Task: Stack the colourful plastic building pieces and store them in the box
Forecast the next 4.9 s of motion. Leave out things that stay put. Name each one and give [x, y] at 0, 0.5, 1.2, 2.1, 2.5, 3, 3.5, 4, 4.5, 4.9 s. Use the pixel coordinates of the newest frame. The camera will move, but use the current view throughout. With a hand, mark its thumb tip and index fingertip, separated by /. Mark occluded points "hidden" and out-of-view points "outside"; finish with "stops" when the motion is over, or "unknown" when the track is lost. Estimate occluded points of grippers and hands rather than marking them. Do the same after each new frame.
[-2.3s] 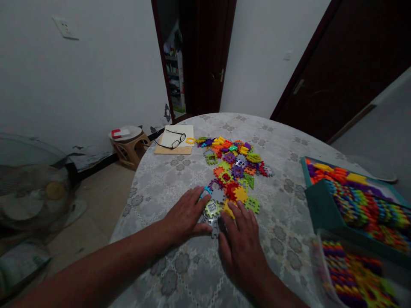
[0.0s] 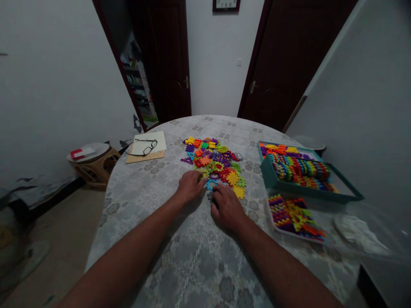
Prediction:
grey plastic building piece: [210, 196] [210, 196] [214, 202] [211, 210] [207, 209] [207, 209] stops
grey plastic gear piece: hidden [226, 189] [214, 195] [210, 205] [206, 205] [205, 205] [206, 204] hidden hidden hidden
lime green building piece: hidden hidden hidden hidden [225, 189] [225, 192] [216, 195] [207, 197] [206, 202] [207, 202]
green frame building piece: [204, 173] [207, 182] stops
left hand: [206, 178]/[205, 177] [189, 181]/[192, 178] [210, 196]/[210, 191] [202, 208]/[203, 209] [203, 209]/[206, 208] [204, 208]/[205, 206] [202, 208]/[205, 204] [202, 207]/[208, 193] [202, 207]/[205, 202] [204, 209]/[205, 206]
right hand: [213, 205]/[210, 199] [232, 187]/[225, 182] [221, 193]/[219, 188] [218, 204]/[213, 201] [214, 207]/[206, 203] [226, 199]/[229, 198] [219, 200]/[219, 200] [216, 197]/[215, 199] [231, 193]/[233, 188] [233, 197]/[237, 195]

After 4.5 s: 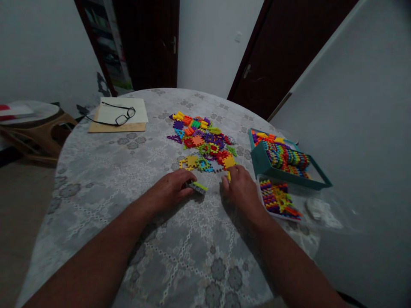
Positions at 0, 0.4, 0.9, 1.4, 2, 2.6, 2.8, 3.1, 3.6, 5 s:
yellow square building piece: [228, 176] [224, 179] [201, 179] [200, 183] [201, 185] [201, 182] [200, 184] [197, 184] [200, 184] hidden
yellow gear building piece: [229, 162] [229, 162] [229, 162] [229, 162] [227, 165] [200, 180] [199, 182] [197, 182] [201, 182] hidden
left hand: [193, 190]/[196, 186] [195, 193]/[196, 189] [193, 191]/[199, 183] [193, 192]/[197, 185] [195, 195]/[197, 187] [193, 195]/[197, 184] [192, 194]/[198, 176] [193, 192]/[197, 184] stops
right hand: [224, 177]/[225, 172] [224, 181]/[228, 179] [207, 184]/[201, 179] [212, 180]/[203, 177] [226, 171]/[228, 160] [207, 183]/[201, 184] [208, 183]/[203, 185] [200, 195]/[197, 181] [201, 195]/[201, 188] [286, 158]/[295, 157]

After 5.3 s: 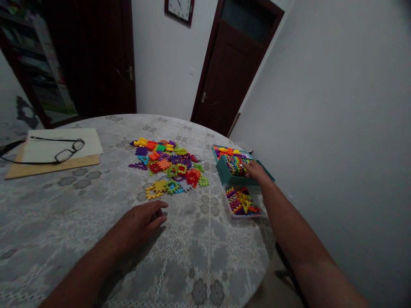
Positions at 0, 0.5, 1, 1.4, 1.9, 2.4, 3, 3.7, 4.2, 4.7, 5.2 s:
yellow frame building piece: [152, 192] [152, 192] [152, 192] [152, 192] [160, 201] [159, 205] [153, 207] [161, 211] [161, 212] [156, 215] [156, 213]
green frame building piece: [168, 187] [168, 187] [168, 187] [168, 187] [163, 194] [157, 203] [141, 194] [160, 208] [160, 208] [154, 212] [155, 211]
yellow gear building piece: [161, 186] [161, 186] [161, 186] [161, 186] [161, 186] [161, 186] [161, 186] [161, 186] [161, 186] [161, 186] [160, 196]
left hand: [165, 216]/[168, 209] [165, 215]/[166, 208] [140, 198]/[144, 192] [148, 212]/[154, 196] [155, 216]/[164, 207] [155, 211]/[164, 199] [133, 197]/[138, 192] [152, 215]/[161, 205] [153, 216]/[166, 201] [148, 217]/[157, 211] [147, 217]/[152, 213]

